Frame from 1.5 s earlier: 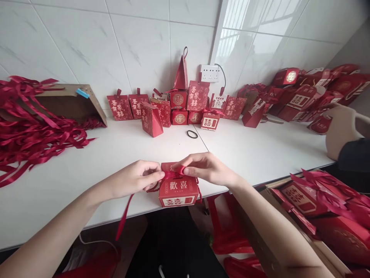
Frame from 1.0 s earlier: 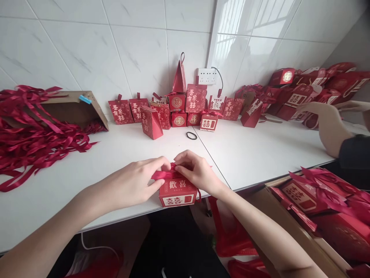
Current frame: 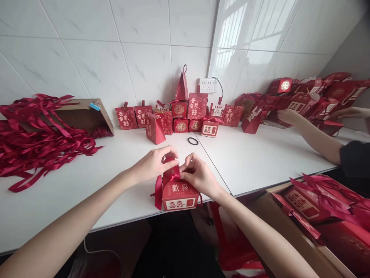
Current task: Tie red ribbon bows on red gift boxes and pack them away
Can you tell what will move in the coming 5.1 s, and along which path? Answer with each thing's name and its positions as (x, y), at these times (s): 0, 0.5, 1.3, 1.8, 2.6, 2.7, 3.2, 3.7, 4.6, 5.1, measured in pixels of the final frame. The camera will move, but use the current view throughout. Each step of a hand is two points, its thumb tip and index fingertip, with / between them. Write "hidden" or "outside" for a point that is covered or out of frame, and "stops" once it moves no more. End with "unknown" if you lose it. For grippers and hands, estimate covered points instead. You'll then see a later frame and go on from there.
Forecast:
left hand: (178, 162)/(177, 162) (177, 177)/(177, 180) (177, 169)/(182, 179) (167, 171)/(167, 178) (172, 183)/(169, 187) (172, 182)/(168, 188) (166, 180)/(160, 196) (164, 182)/(157, 195) (180, 179)/(183, 178) (181, 180)/(185, 185)
right hand: (177, 173)/(188, 167) (178, 170)/(185, 169) (185, 176)/(181, 179) (198, 176)/(193, 180) (185, 180)/(197, 189) (186, 178)/(197, 188) (191, 176)/(199, 186) (196, 178)/(202, 186) (185, 160)/(184, 154) (175, 165)/(177, 160)

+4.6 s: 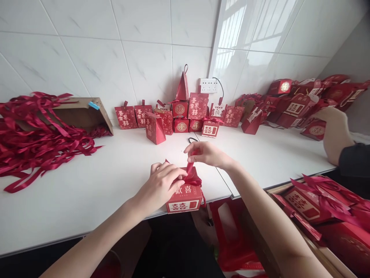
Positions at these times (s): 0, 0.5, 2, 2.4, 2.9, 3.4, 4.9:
left hand: (181, 180)/(185, 179) (182, 181)/(187, 186) (173, 180)/(163, 189) (172, 180)/(163, 190) (172, 180)/(164, 190) (172, 181)/(162, 192) (174, 182)/(162, 194)
right hand: (187, 161)/(186, 154) (176, 166)/(178, 161) (198, 176)/(192, 175) (192, 181)/(191, 177) (192, 184)/(194, 184) (194, 172)/(202, 187) unknown

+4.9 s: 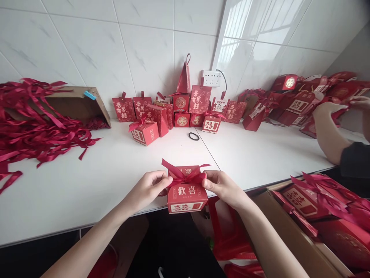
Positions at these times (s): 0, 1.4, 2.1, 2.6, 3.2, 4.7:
red gift box with ribbon bow: (187, 190) (187, 190) (171, 184) (175, 185) (179, 187) (181, 189)
left hand: (174, 177)/(162, 189) (178, 191)/(168, 184) (165, 175)/(170, 171) (165, 172)/(176, 176) (179, 178)/(178, 178) (166, 177)/(161, 189)

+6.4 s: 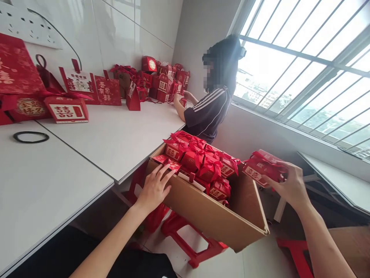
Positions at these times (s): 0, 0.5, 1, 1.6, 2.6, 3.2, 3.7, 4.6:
red gift box with ribbon bow: (265, 169) (226, 180) hidden hidden hidden hidden hidden hidden
left hand: (168, 184)/(175, 172) (164, 184)/(176, 171) (116, 197)/(132, 178) unknown
right hand: (263, 173)/(274, 164) (228, 182)/(231, 175) (185, 157)/(185, 148) outside outside outside outside outside

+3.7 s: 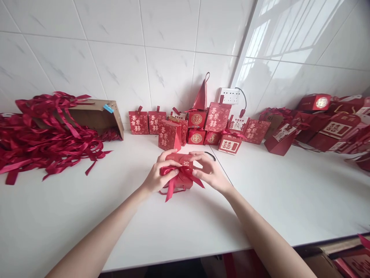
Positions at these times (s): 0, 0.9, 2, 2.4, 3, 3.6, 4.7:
red gift box with ribbon bow: (180, 171) (177, 172) (178, 169) (178, 169) (180, 167) (180, 168) (182, 164)
left hand: (177, 169)/(181, 168) (176, 164)/(178, 166) (178, 166)/(176, 160) (178, 167)/(176, 161) (178, 167)/(177, 161) (178, 168)/(177, 161) (169, 158)/(166, 160)
right hand: (191, 171)/(189, 163) (187, 173)/(194, 176) (187, 188)/(189, 199) (187, 195)/(193, 204) (163, 191)/(163, 204) (156, 198)/(157, 213) (188, 163)/(194, 167)

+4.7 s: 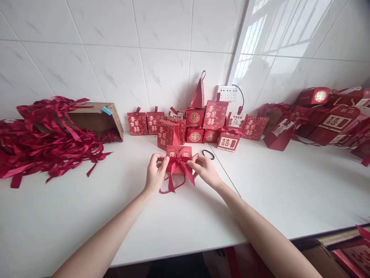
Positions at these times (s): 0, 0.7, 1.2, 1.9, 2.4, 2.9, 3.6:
red gift box with ribbon bow: (179, 161) (179, 162) (182, 162) (178, 164) (181, 164) (183, 163) (184, 156)
left hand: (167, 157)/(165, 159) (164, 158)/(162, 160) (169, 160)/(166, 158) (176, 162)/(164, 150) (178, 174)/(168, 148) (177, 173)/(170, 149) (182, 179)/(183, 183)
right hand: (185, 161)/(192, 165) (193, 161)/(197, 165) (193, 163)/(192, 153) (185, 174)/(186, 161) (216, 144)/(194, 152) (189, 180)/(189, 149) (183, 176)/(201, 142)

